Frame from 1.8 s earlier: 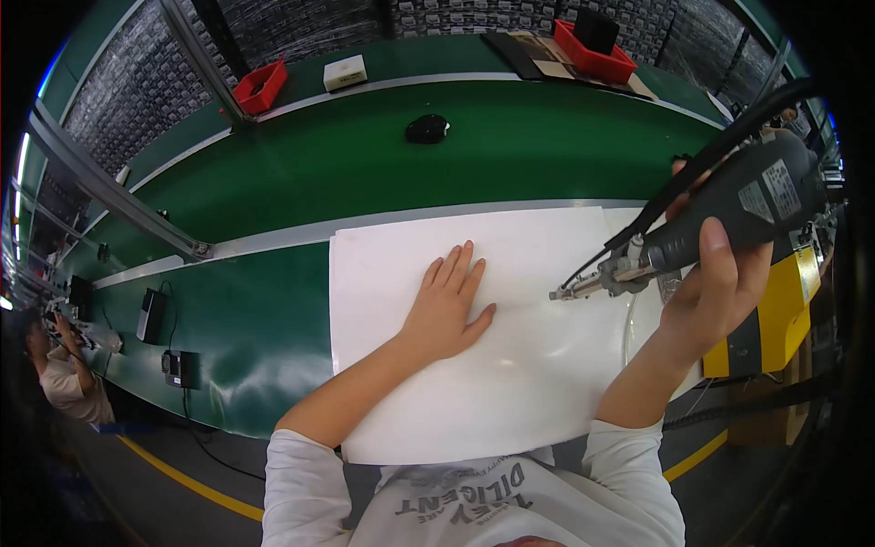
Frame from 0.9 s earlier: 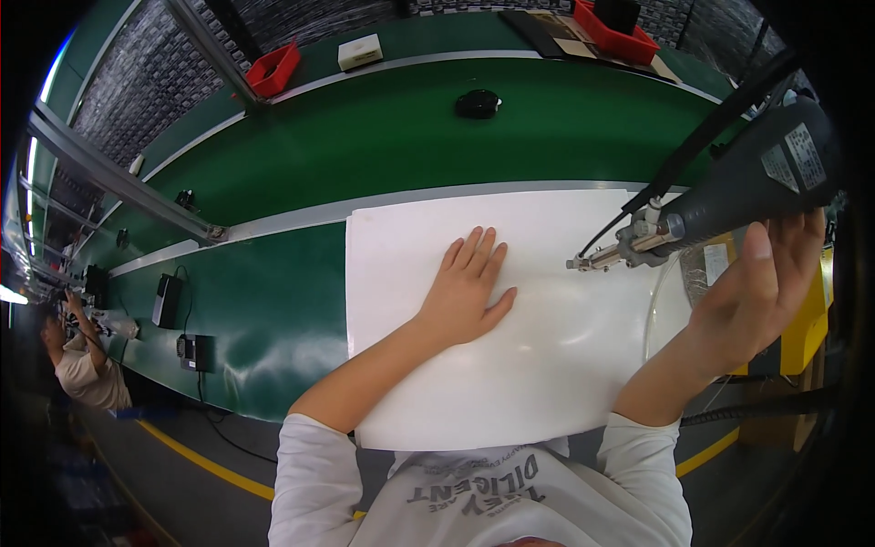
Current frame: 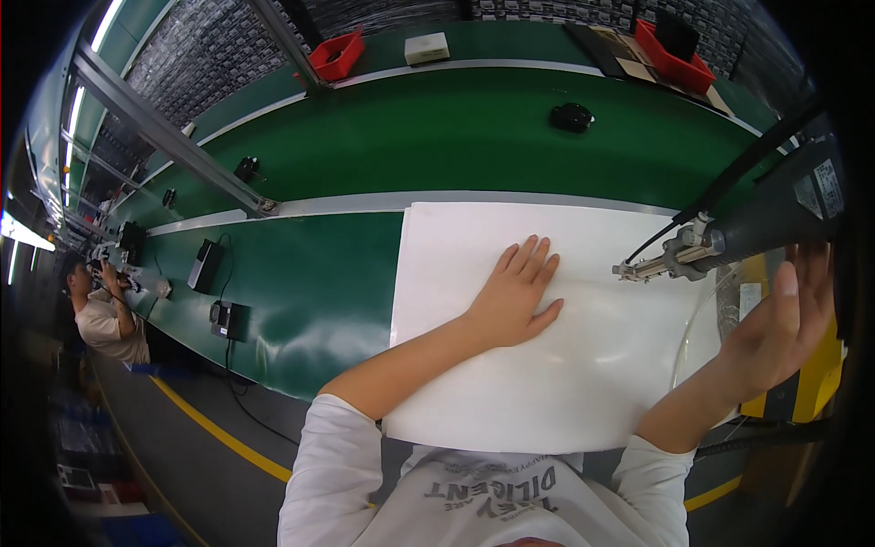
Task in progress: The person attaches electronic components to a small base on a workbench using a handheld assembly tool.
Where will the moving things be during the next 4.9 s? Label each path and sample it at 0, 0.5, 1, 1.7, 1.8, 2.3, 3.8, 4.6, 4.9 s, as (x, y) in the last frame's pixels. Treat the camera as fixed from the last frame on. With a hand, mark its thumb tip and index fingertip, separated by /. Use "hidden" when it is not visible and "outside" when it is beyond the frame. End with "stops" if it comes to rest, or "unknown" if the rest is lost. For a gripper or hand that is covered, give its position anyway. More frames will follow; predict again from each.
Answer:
dark gray electric screwdriver: (759, 219) (762, 237) (756, 243) (730, 231) (741, 231) (798, 252) (775, 287) (773, 295) (768, 303)
round black base with wire: (246, 168) (246, 168) (246, 168) (275, 153) (290, 159) (600, 311) (620, 299) (623, 316) (617, 315)
right hand: (794, 272)/(828, 232) (788, 273)/(823, 232) (781, 266)/(810, 229) (739, 228)/(752, 165) (753, 229)/(767, 168) (769, 235)/(784, 206) (758, 251)/(755, 212) (782, 271)/(780, 230) (770, 274)/(765, 236)

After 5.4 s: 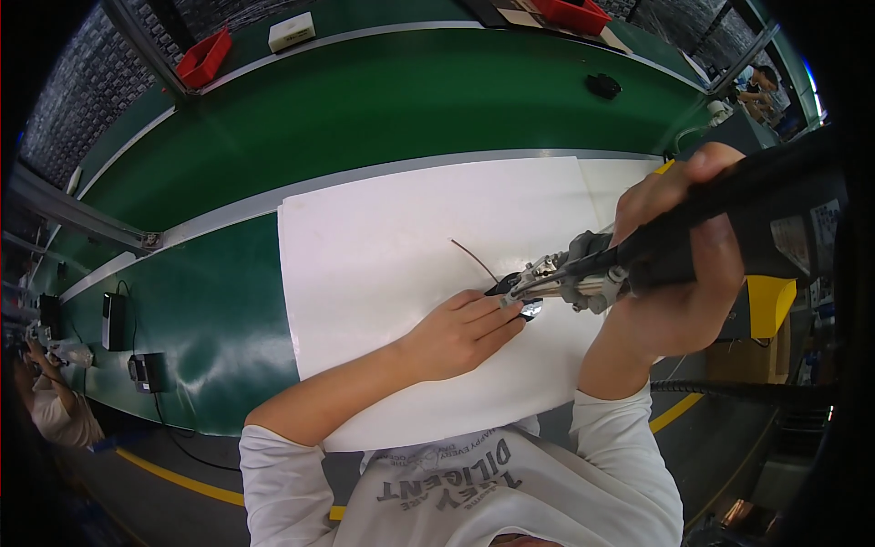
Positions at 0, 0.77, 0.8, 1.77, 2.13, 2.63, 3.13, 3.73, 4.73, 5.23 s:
dark gray electric screwdriver: (708, 239) (742, 265) (740, 257) (756, 230) (748, 229) (743, 229) (745, 231) (745, 228) (691, 227) (683, 238)
round black base with wire: (515, 297) (432, 171) (422, 162) (515, 116) stops
round black base with wire: (72, 238) (72, 238) (72, 238) (72, 238) (72, 238) (72, 238) (72, 238) (72, 238) (72, 238) (146, 180)
left hand: (500, 336)/(519, 320) (456, 269)/(444, 210) (453, 270)/(441, 210) unknown
right hand: (680, 209)/(672, 162) (782, 260)/(779, 186) (774, 242)/(769, 179) (743, 192)/(740, 163) (730, 192)/(726, 144) (723, 196)/(728, 148) (726, 201)/(729, 151) (723, 202)/(728, 146) (727, 208)/(722, 153) (705, 216)/(729, 204)

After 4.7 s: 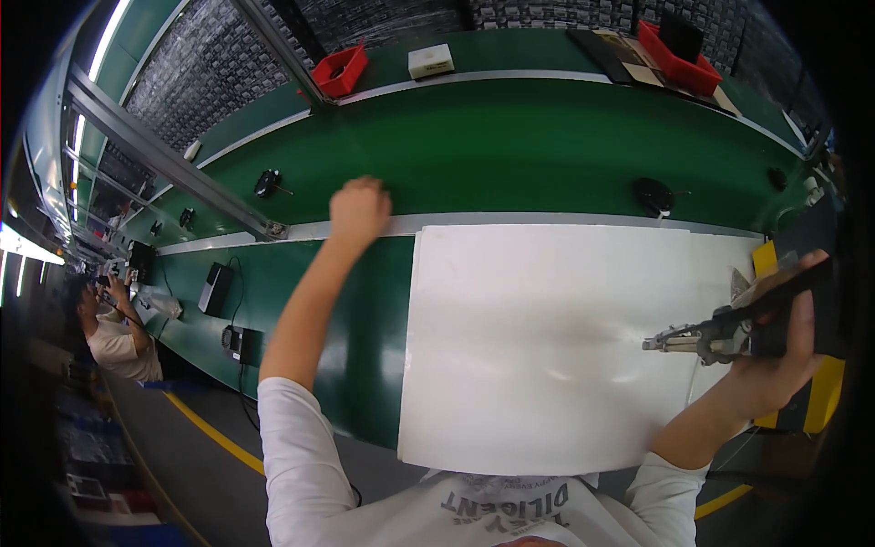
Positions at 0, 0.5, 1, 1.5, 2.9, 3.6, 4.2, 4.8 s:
dark gray electric screwdriver: (772, 321) (766, 328) (779, 319) (822, 326) (795, 312) (803, 342) (787, 330) (780, 322)
round black base with wire: (268, 182) (281, 174) (410, 193) (560, 349) (619, 337) (633, 350) stops
left hand: (382, 195)/(378, 191) (298, 196)/(300, 194) (357, 169)/(358, 164) (502, 326)/(514, 281) (592, 378)/(617, 359) (605, 385)/(621, 366) stops
right hand: (802, 308)/(807, 254) (788, 309)/(808, 300) (803, 311)/(812, 257) (817, 296)/(828, 245) (762, 294)/(766, 250) (823, 312)/(821, 265) (787, 302)/(780, 250) (764, 292)/(767, 246)

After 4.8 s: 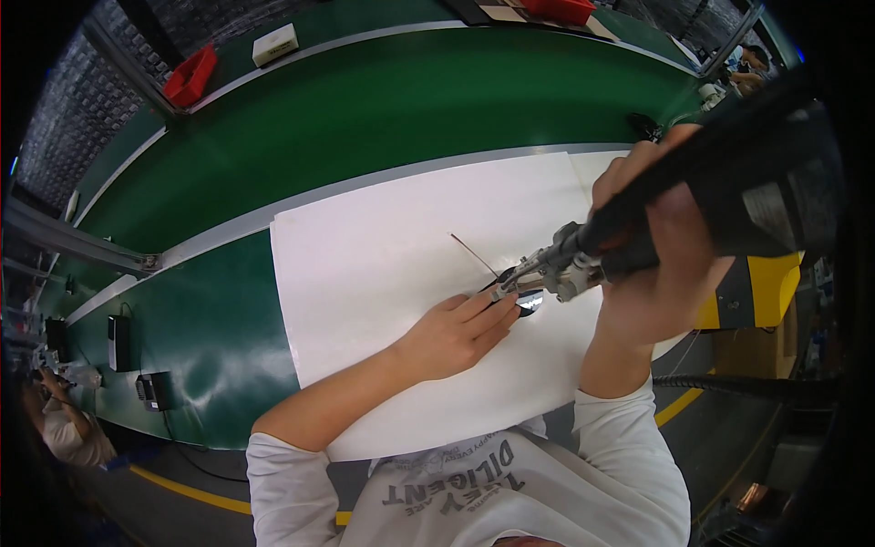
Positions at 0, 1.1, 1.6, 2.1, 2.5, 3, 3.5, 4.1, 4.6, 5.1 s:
dark gray electric screwdriver: (690, 219) (719, 189) (691, 129) (695, 141) (699, 165) (652, 156) (624, 176) (717, 166) (741, 184) (749, 230)
round black base with wire: (518, 293) (611, 133) stops
round black base with wire: (111, 231) (111, 231) (111, 231) (111, 231) (111, 231) (111, 231) (137, 220) (377, 197) (521, 319) (538, 306)
left hand: (501, 328)/(514, 310) (458, 282)/(433, 227) (459, 281)/(438, 226) (458, 281)/(436, 226) (462, 281)/(437, 227) (264, 196)/(253, 179) (156, 231)/(157, 234) (289, 195)/(294, 191) (410, 321)/(425, 286) (485, 325)/(494, 300)
right hand: (656, 185)/(646, 130) (690, 152)/(699, 107) (711, 163)/(755, 112) (712, 172)/(751, 121) (726, 174)/(757, 120) (661, 145)/(667, 91) (644, 150)/(645, 79) (674, 166)/(694, 106) (699, 174)/(694, 119) (708, 186)/(699, 136)

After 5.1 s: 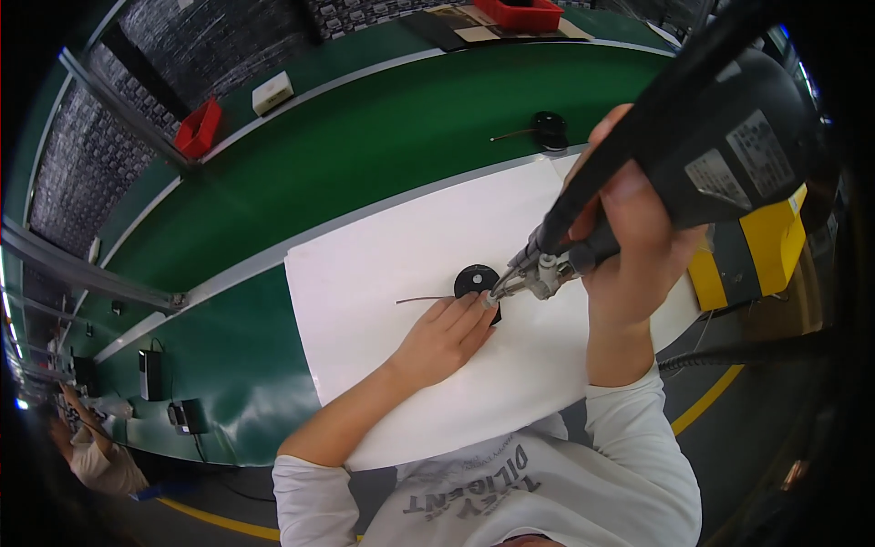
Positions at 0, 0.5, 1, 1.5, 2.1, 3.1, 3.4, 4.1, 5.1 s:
dark gray electric screwdriver: (677, 185) (634, 188) (616, 178) (659, 203) (609, 197) (663, 142) (647, 129) (627, 117) (630, 116)
round black base with wire: (477, 290) (452, 288) (449, 291) (472, 306) (479, 308) (486, 99) stops
left hand: (486, 331)/(490, 307) (485, 328)/(490, 309) (484, 330)/(488, 312) (487, 339)/(501, 324) (488, 342)/(503, 325) unknown
right hand: (613, 154)/(606, 112) (596, 156)/(571, 114) (558, 168)/(550, 129) (653, 169)/(625, 120) (566, 177)/(546, 128) (645, 116)/(662, 81) (651, 119)/(666, 79) (695, 128)/(710, 84) (695, 136)/(718, 90)

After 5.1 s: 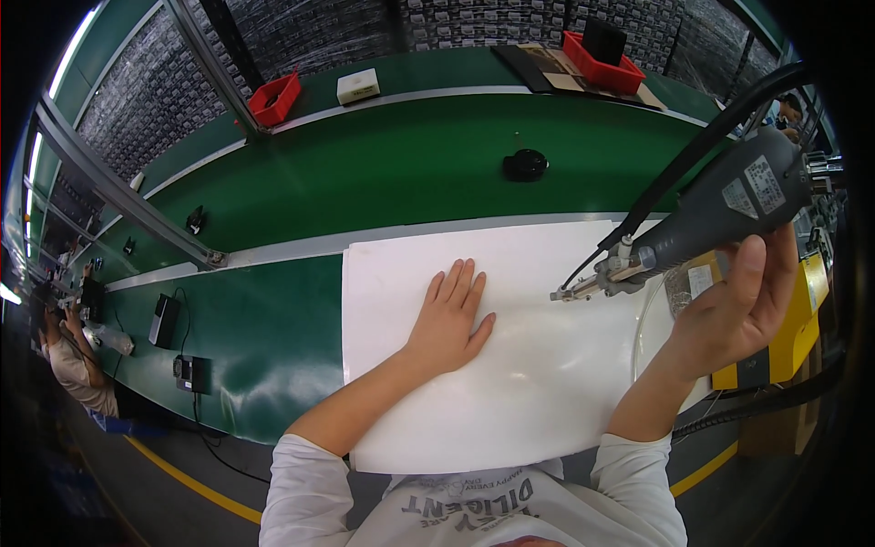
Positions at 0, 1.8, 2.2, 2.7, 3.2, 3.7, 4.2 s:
dark gray electric screwdriver: (711, 212) (701, 208) (700, 211) (695, 214) (690, 217) (688, 211) (720, 215)
round black base with wire: (195, 219) (195, 219) (195, 219) (195, 219) (195, 219) (261, 189) (511, 260)
right hand: (756, 241)/(778, 204) (749, 245)/(774, 207) (747, 249)/(771, 207) (695, 228)/(757, 182) (676, 200)/(699, 144) (680, 196)/(700, 143) (681, 210)/(711, 167)

